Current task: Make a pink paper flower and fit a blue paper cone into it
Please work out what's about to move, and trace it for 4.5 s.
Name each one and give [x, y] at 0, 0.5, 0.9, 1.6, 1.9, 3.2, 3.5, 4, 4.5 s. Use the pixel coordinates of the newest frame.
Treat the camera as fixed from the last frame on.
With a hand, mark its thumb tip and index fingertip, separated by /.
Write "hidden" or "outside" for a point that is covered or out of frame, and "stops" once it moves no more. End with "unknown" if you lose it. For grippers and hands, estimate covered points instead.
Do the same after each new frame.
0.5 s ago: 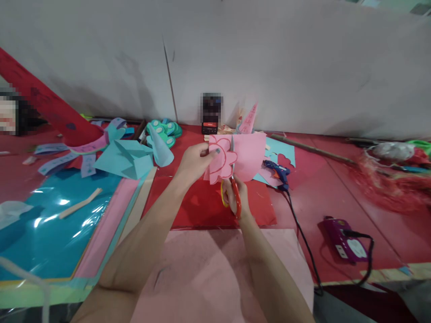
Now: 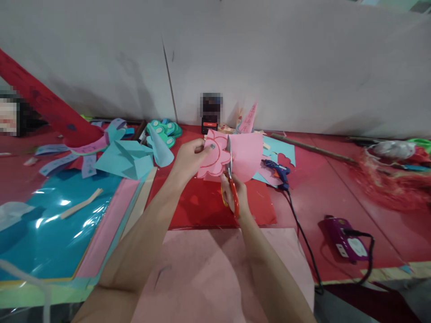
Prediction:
pink paper flower: [214, 155] [215, 156] [216, 159] [217, 160] [214, 159] [206, 155] [207, 154] [220, 148] [216, 149]
pink paper offcut: [246, 155] [252, 162] [248, 164] stops
left hand: [213, 147]/[211, 153] [215, 147]/[210, 155] [218, 150]/[211, 158] [218, 152]/[213, 159] [217, 152]/[211, 160] [205, 147]/[204, 147] [196, 129]/[206, 141] [224, 157]/[224, 148] [236, 167]/[227, 169]

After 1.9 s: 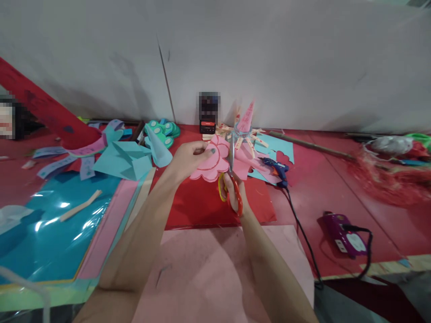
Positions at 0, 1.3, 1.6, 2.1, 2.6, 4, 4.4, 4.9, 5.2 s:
pink paper flower: [212, 158] [204, 154] [205, 153] [217, 147] [213, 148] [217, 146] [217, 146] [214, 143] [212, 140]
left hand: [214, 151]/[208, 159] [203, 147]/[202, 146] [194, 129]/[203, 141] [222, 156]/[222, 147] [233, 165]/[225, 167] [226, 152]/[225, 154] [226, 151]/[225, 154] [222, 149]/[224, 157] [221, 147]/[222, 154]
right hand: [225, 173]/[222, 181] [220, 176]/[217, 179] [222, 174]/[218, 178] [234, 168]/[225, 179] [228, 171]/[225, 184] [231, 171]/[222, 170] [231, 169]/[223, 169] [230, 170]/[222, 176] [228, 171]/[221, 177]

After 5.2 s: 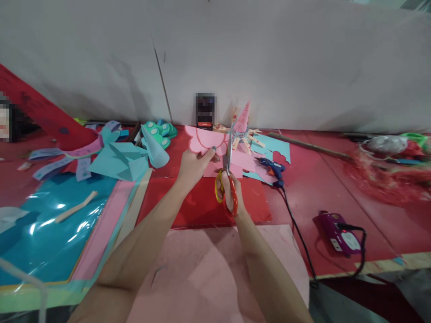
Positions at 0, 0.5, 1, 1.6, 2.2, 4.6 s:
pink paper flower: [207, 141] [205, 137] [203, 135] [201, 132] [200, 131] [207, 161]
left hand: [215, 148]/[217, 154] [213, 146]/[215, 157] [209, 143]/[210, 152] [205, 142]/[204, 151] [203, 142]/[202, 149] [208, 150]/[206, 151]
right hand: [223, 171]/[217, 178] [221, 173]/[215, 177] [218, 174]/[213, 177] [217, 175]/[212, 180] [216, 176]/[212, 182] unknown

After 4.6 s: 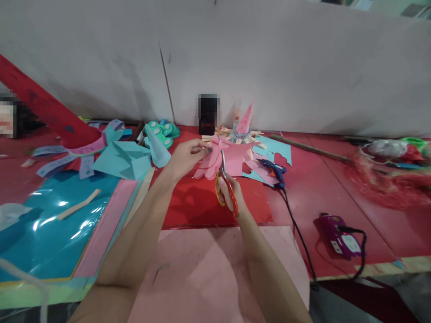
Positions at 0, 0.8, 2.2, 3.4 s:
red and yellow scissors: hidden [227, 188] [229, 193] [230, 196]
pink paper flower: [210, 161] [219, 165] [227, 167] [229, 169]
left hand: [211, 150]/[209, 151] [213, 153]/[214, 153] [216, 156]/[215, 160] [218, 159]/[217, 163]

